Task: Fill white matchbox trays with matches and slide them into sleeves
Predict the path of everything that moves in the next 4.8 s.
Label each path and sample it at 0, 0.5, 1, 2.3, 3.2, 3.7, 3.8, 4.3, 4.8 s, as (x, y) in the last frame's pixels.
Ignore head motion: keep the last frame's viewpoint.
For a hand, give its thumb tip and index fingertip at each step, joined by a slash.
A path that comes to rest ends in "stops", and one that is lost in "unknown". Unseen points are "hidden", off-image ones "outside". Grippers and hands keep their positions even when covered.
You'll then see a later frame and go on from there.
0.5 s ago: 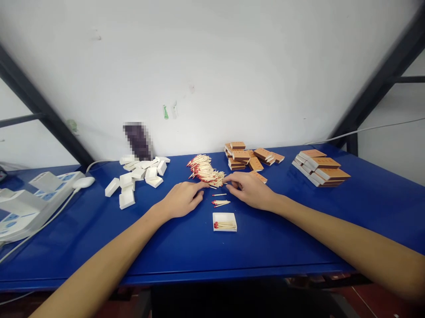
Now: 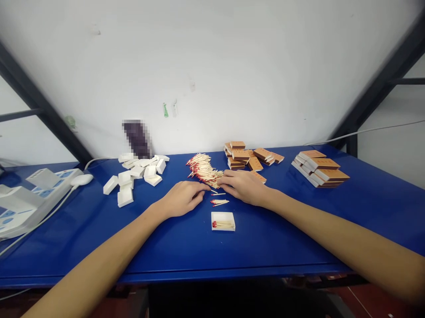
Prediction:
left hand: (203, 194)/(211, 192) (204, 193)/(209, 191) (204, 193)/(208, 191) (206, 194)/(210, 196) (211, 196)/(207, 198) (207, 190)/(210, 190) (206, 192)/(210, 192) (210, 194)/(212, 195) (214, 198)/(214, 201)
right hand: (222, 185)/(219, 187) (223, 181)/(218, 182) (224, 188)/(218, 190) (226, 190)/(221, 193) (222, 196)/(218, 199) (224, 194)/(217, 194) (226, 194)/(218, 194) (224, 191)/(221, 194) (222, 206)/(216, 201)

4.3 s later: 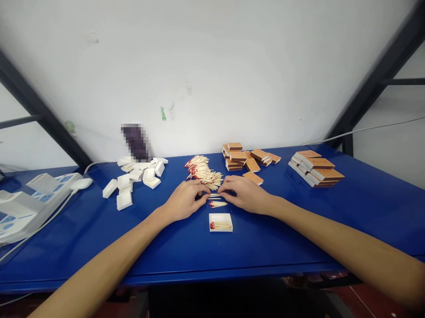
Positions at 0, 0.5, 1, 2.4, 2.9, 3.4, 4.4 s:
white matchbox tray: (221, 223) (221, 223) (221, 211) (219, 225) (219, 225) (219, 215) (218, 230)
left hand: (208, 196)/(210, 196) (212, 199)/(212, 202) (213, 201)/(215, 201) (217, 206)/(217, 202) (219, 208)/(218, 200) (218, 208)/(216, 201) (216, 204)/(214, 201)
right hand: (222, 193)/(219, 196) (220, 208)/(214, 202) (219, 206)/(216, 204) (220, 212)/(215, 202) (218, 202)/(215, 201) (217, 203)/(215, 205) (218, 203)/(217, 204)

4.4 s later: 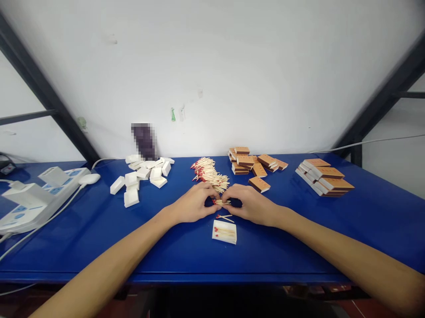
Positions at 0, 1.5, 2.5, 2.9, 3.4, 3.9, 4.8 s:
small bunch of red-tipped matches: (222, 202) (224, 217) (225, 231) stops
left hand: (222, 207)/(220, 203) (221, 221)/(220, 218) (223, 251)/(216, 225) stops
right hand: (225, 205)/(224, 207) (226, 217)/(226, 220) (226, 235)/(221, 236) (229, 232)/(229, 239) (229, 234)/(229, 241) (243, 235)/(241, 234) (234, 224)/(232, 230)

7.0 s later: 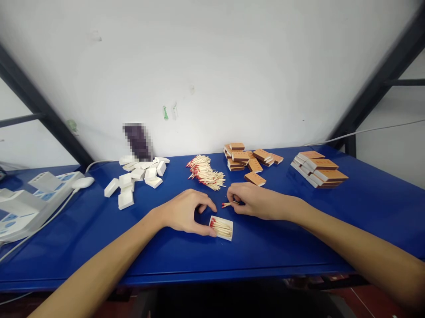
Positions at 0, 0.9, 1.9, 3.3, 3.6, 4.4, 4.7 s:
white matchbox tray: (222, 228) (222, 218) (222, 215) (224, 220) stops
pair of red-tipped matches: (228, 204) (232, 203) (221, 212) hidden hidden hidden hidden
small bunch of red-tipped matches: hidden hidden hidden (213, 184) (214, 192) (215, 197) (216, 200)
left hand: (217, 237)/(217, 214) (218, 225)/(214, 214) (221, 223)/(213, 211) (205, 198)/(213, 188) (206, 199)/(212, 186) (207, 192)/(208, 193) (207, 199)/(210, 199)
right hand: (235, 207)/(235, 208) (239, 203)/(235, 206) (226, 216)/(224, 221) (217, 189)/(215, 193) (221, 195)/(218, 198) (221, 198)/(221, 203) (223, 200)/(222, 205)

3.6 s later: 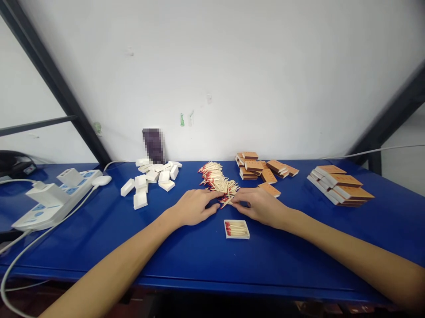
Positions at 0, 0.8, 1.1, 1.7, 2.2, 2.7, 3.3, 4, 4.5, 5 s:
white matchbox tray: (236, 230) (236, 230) (236, 230) (236, 230) (236, 230) (236, 230) (236, 230) (242, 235) stops
small bunch of red-tipped matches: (227, 200) (228, 204) (229, 208) (229, 206) (229, 206) (229, 207) (230, 208) (232, 210) (228, 208) (228, 208)
left hand: (219, 206)/(225, 194) (220, 199)/(220, 200) (220, 205)/(223, 206) (220, 209)/(224, 209) (221, 209)/(224, 209) (218, 207)/(223, 210) (221, 208)/(224, 210) (230, 231)/(229, 217) (220, 206)/(222, 209) (220, 211)/(223, 212)
right hand: (234, 203)/(231, 206) (234, 207)/(234, 211) (236, 209)/(235, 213) (239, 208)/(234, 211) (238, 209)/(232, 212) (238, 211)/(235, 215) (238, 213)/(237, 216) (239, 217)/(238, 219) (237, 213)/(237, 216) (235, 212)/(230, 211)

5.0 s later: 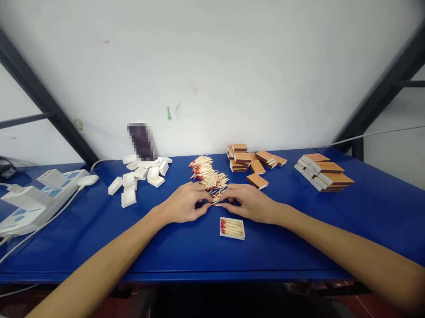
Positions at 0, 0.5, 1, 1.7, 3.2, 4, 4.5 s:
small bunch of red-tipped matches: (216, 201) (217, 201) (219, 203) (220, 204) (220, 204) (222, 208) (222, 208)

